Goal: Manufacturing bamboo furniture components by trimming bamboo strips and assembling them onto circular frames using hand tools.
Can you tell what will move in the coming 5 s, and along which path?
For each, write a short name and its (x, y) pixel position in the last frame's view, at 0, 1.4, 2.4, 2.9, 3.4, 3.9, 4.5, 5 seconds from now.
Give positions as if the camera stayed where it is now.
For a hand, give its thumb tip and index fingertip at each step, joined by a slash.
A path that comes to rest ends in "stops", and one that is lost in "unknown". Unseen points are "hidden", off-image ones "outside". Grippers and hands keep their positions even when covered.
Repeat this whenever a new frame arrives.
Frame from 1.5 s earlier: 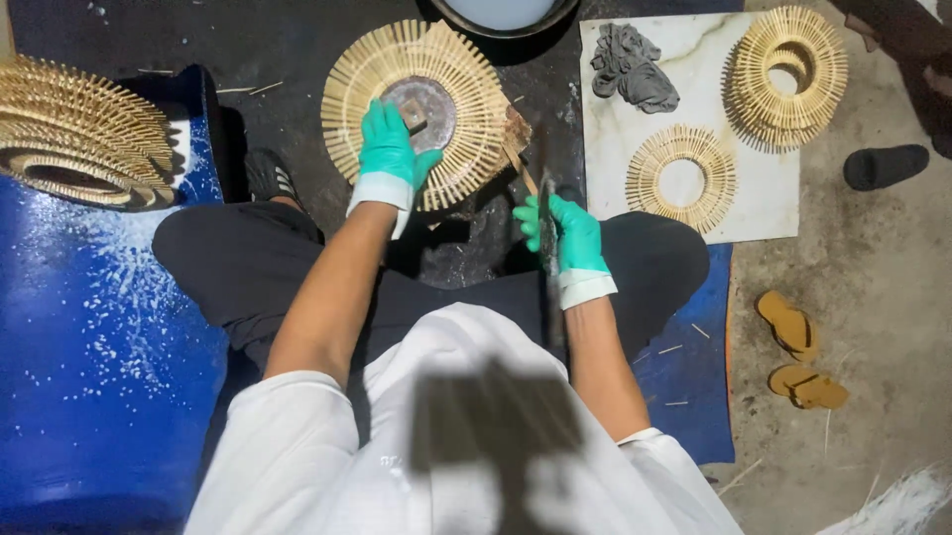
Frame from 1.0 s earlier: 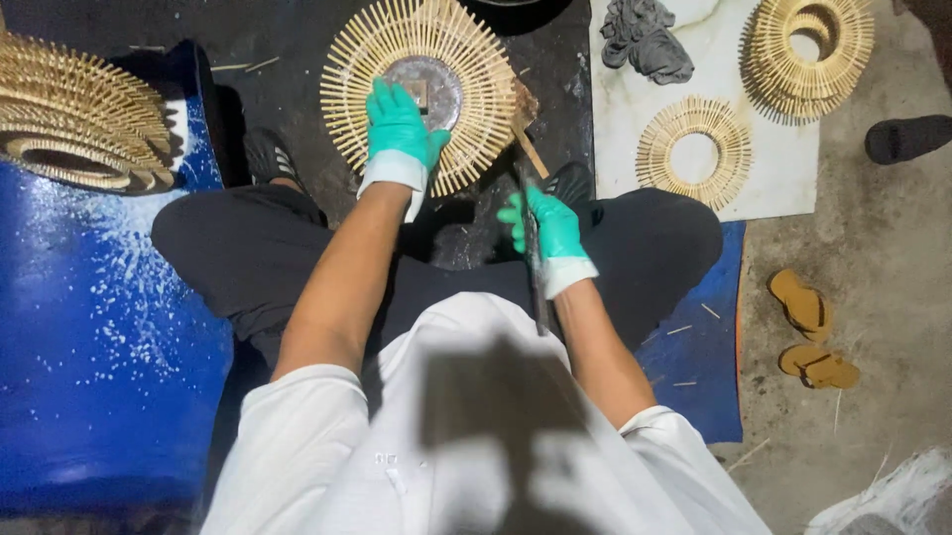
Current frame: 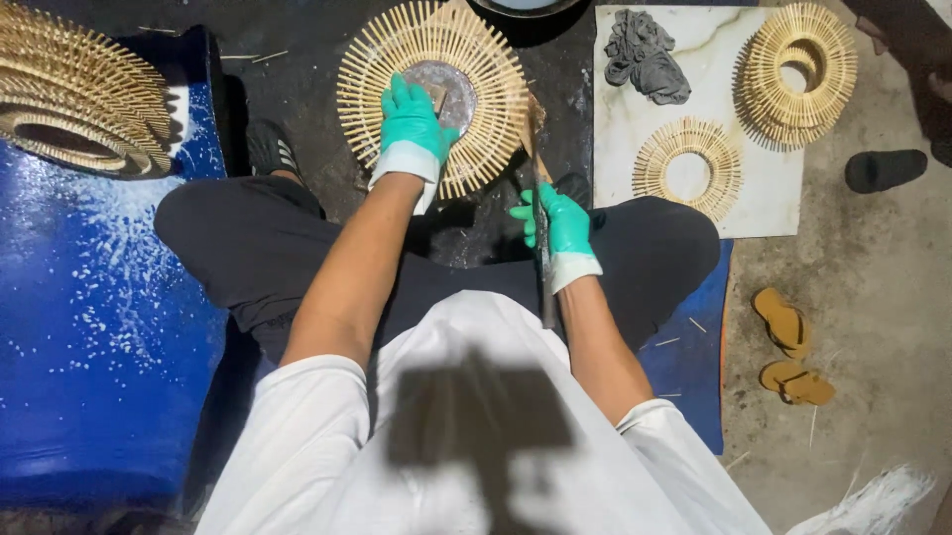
long metal knife: (541, 235) (542, 218) (544, 230) (543, 221) (537, 219) (543, 217) stops
left hand: (458, 134)/(410, 82) (450, 144)/(416, 82) (449, 143)/(424, 79) (453, 146)/(428, 79) (449, 142)/(435, 79) (446, 145)/(441, 84) (447, 148)/(444, 90) (440, 152)/(449, 95)

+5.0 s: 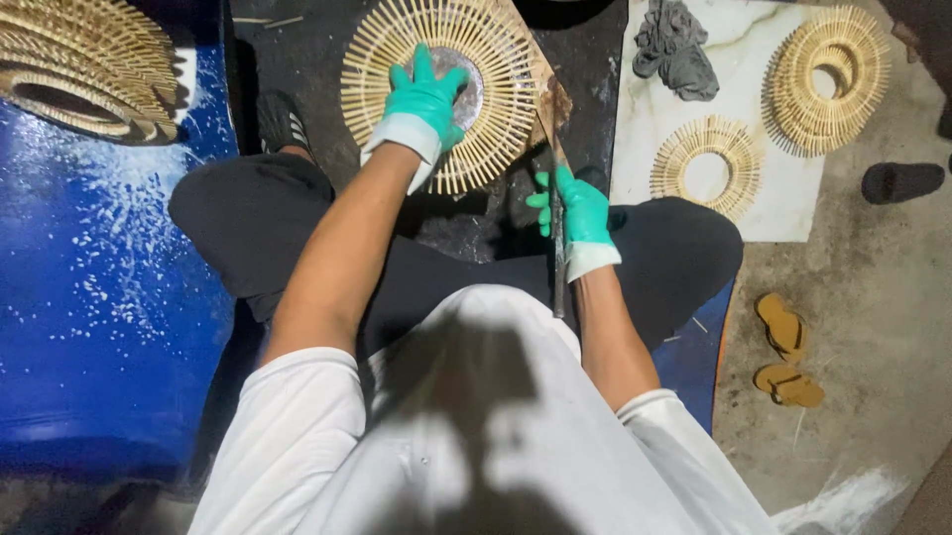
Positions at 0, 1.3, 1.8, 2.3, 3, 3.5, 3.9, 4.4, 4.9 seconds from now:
spoked bamboo ring: (439, 92) (437, 90) (439, 88) (439, 85) (442, 81) (443, 79) (445, 77) stops
round metal turntable mold: (440, 91) (440, 88) (441, 85) (441, 84) (446, 78) (446, 77) (447, 76) stops
left hand: (454, 139)/(467, 79) (453, 133)/(443, 53) (459, 129)/(454, 55) (451, 130)/(463, 57) (454, 129)/(471, 63) (464, 124)/(477, 69) (459, 121)/(480, 73) (456, 120)/(482, 81) (453, 119)/(422, 46)

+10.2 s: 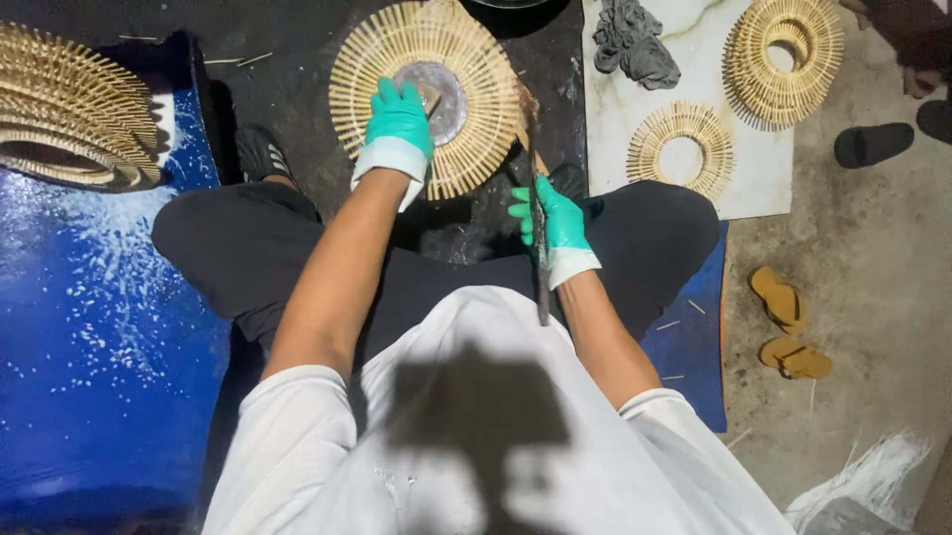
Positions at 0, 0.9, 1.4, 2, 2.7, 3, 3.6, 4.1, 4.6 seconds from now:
long metal knife: (538, 226) (540, 218) (537, 211) (539, 208) (559, 195) (598, 88) (636, 106) outside outside
spoked bamboo ring: (424, 100) (417, 107) (414, 105) (415, 101) (405, 103) (411, 86) (394, 73) (533, 111) (735, 206)
round metal turntable mold: (425, 100) (424, 106) (422, 104) (425, 101) (478, 206) stops
left hand: (426, 129)/(402, 77) (439, 145)/(398, 78) (438, 143)/(391, 76) (425, 147)/(390, 78) (346, 126)/(306, 103) (343, 128)/(334, 115) (305, 146)/(295, 125) (445, 98)/(446, 83) (459, 97)/(460, 74)
right hand: (541, 175)/(514, 194) (539, 169)/(515, 190) (538, 166)/(515, 186) (534, 159)/(512, 181) (577, 131)/(537, 143) (581, 91)/(554, 103) (685, 12)/(626, 42) (519, 28)/(521, 11) (507, 20)/(495, 34)

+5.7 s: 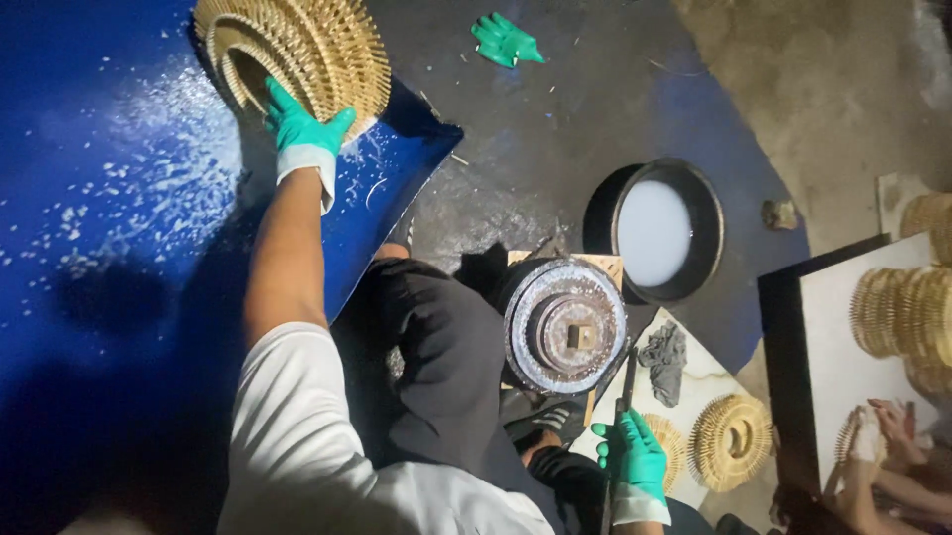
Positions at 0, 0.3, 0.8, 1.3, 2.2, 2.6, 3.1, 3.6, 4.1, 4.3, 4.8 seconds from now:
long metal knife: (620, 424) (626, 424) (625, 454) (624, 445) (654, 469) (672, 473) outside outside (685, 470) (632, 418) (636, 386)
spoked bamboo ring: (268, 71) (265, 71) (207, 209) (267, 310) (637, 339) (667, 371) (668, 348) (656, 339) (637, 368) (589, 352) (564, 320)
smaller spoked bamboo ring: (250, 82) (250, 80) (198, 208) (277, 329) (172, 285) stops
left hand: (350, 115)/(260, 77) (317, 131)/(256, 103) (161, 221)/(157, 219) (260, 341)/(258, 317) (509, 326)/(520, 291) (575, 374)/(583, 329) (584, 368)/(591, 329) (569, 359)/(574, 321) (556, 386)/(592, 383) (527, 407)/(559, 400) (493, 314)/(486, 285)
right hand: (626, 416)/(620, 406) (633, 409)/(629, 397) (642, 426)/(638, 414) (637, 426)/(637, 406) (679, 451)/(657, 423) (677, 458)/(673, 435) outside/(674, 512) outside/(647, 509) (719, 453)/(676, 425) (631, 396)/(621, 389) (621, 368)/(619, 369)

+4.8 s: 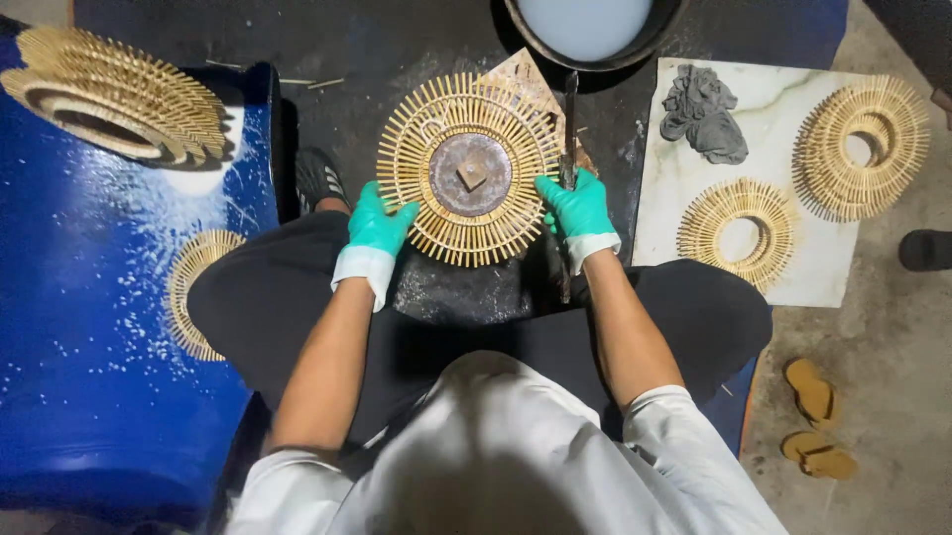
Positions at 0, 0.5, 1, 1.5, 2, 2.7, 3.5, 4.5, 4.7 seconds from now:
long metal knife: (568, 186) (567, 197) (608, 217) (615, 212) (606, 258) (576, 255) (571, 283) (567, 292) (559, 295)
spoked bamboo ring: (470, 169) (471, 168) (474, 169) (481, 167) (468, 158) (466, 149) (463, 148) (471, 164) (467, 159)
round metal turntable mold: (470, 172) (477, 166) (491, 164) (502, 167) (482, 160) (482, 150) (478, 152) (482, 168) (483, 163)
left hand: (414, 205)/(394, 184) (505, 205)/(466, 143) (492, 211)/(504, 137) (482, 222)/(520, 157) (480, 196)/(457, 131) (485, 193)/(466, 129) (481, 184)/(465, 125) (474, 203)/(480, 158) (489, 192)/(456, 124)
right hand: (539, 179)/(545, 181) (540, 181)/(545, 182) (589, 194)/(590, 202) (609, 186)/(598, 196) (615, 237)/(617, 210) (580, 239)/(572, 222) (570, 258)/(555, 255) (575, 258)/(563, 246) (575, 254)/(562, 244)

